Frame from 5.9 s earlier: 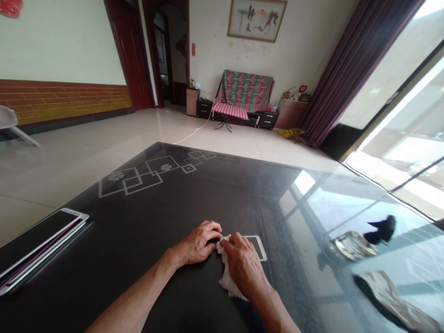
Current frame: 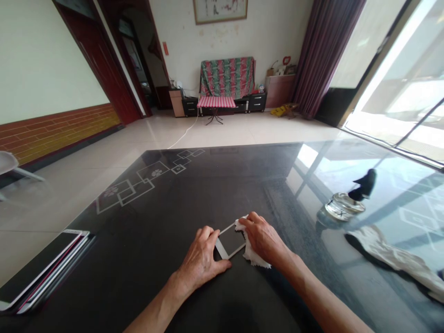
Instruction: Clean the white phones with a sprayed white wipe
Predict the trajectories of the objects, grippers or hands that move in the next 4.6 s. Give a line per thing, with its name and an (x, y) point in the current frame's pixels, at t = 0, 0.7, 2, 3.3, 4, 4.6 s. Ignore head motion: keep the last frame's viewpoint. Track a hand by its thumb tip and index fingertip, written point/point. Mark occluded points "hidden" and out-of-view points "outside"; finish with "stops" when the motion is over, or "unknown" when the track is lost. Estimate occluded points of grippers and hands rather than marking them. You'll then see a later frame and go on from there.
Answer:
white wipe cloth: (251, 249) (245, 272) (237, 251) (247, 244) (253, 251) (256, 245)
left hand: (225, 261)/(224, 237) (227, 261)/(225, 240) (222, 258)/(218, 233) (220, 254)/(215, 235) (219, 250)/(216, 234) (218, 250)/(216, 234)
right hand: (249, 227)/(238, 224) (246, 252)/(233, 250) (237, 229)/(233, 234) (246, 222)/(239, 223) (253, 227)/(245, 227) (255, 221)/(248, 224)

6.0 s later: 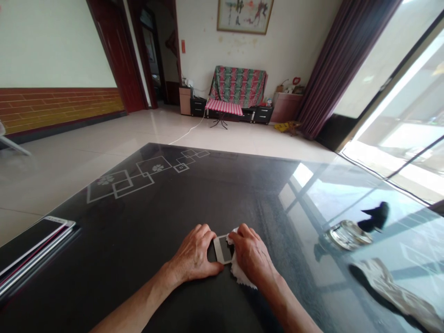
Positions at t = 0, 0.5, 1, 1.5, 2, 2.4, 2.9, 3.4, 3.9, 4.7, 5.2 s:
white wipe cloth: (238, 265) (255, 258) (258, 274) (262, 282) (255, 261) (250, 262) (232, 261) (231, 263) (256, 262) (233, 261) (225, 262)
left hand: (218, 263)/(216, 246) (219, 264)/(216, 245) (214, 260)/(214, 241) (215, 261)/(216, 242) (214, 258)/(216, 238) (214, 258)/(217, 237) (213, 258)/(216, 239) stops
right hand: (238, 240)/(232, 246) (254, 233)/(246, 237) (257, 245)/(249, 245) (260, 252)/(250, 252) (256, 235)/(247, 236) (252, 237)/(246, 242) (235, 237)/(229, 242) (233, 239)/(226, 242) (256, 236)/(249, 240) (235, 237)/(229, 241) (225, 238)/(218, 240)

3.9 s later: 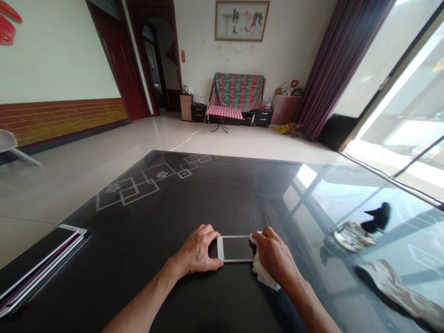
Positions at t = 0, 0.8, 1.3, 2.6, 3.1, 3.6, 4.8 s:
white wipe cloth: (260, 265) (238, 266) (230, 266) (230, 278) (233, 284) (240, 286) (273, 282)
left hand: (219, 263)/(220, 242) (219, 266)/(218, 241) (219, 265)/(218, 243) (211, 255)/(219, 244) (214, 260)/(222, 238) (218, 263)/(222, 239) (221, 262)/(221, 242)
right hand: (260, 240)/(253, 244) (239, 241)/(233, 246) (229, 242)/(223, 245) (227, 254)/(219, 258) (230, 260)/(219, 266) (237, 263)/(225, 267) (267, 258)/(256, 263)

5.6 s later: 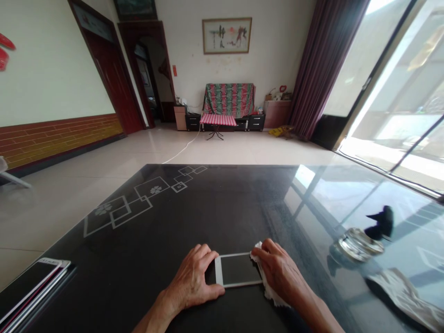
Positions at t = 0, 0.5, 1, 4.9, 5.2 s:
white wipe cloth: (266, 280) (264, 280) (269, 293) hidden hidden
right hand: (261, 254)/(252, 258) (264, 257)/(254, 264) (264, 260)/(255, 267) unknown

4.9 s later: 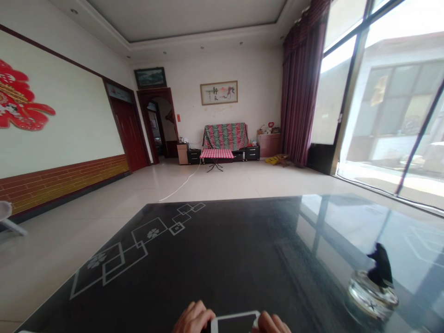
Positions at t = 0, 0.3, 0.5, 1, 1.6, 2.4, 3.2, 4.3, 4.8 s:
white wipe cloth: hidden hidden (248, 316) (235, 325) outside outside outside outside outside

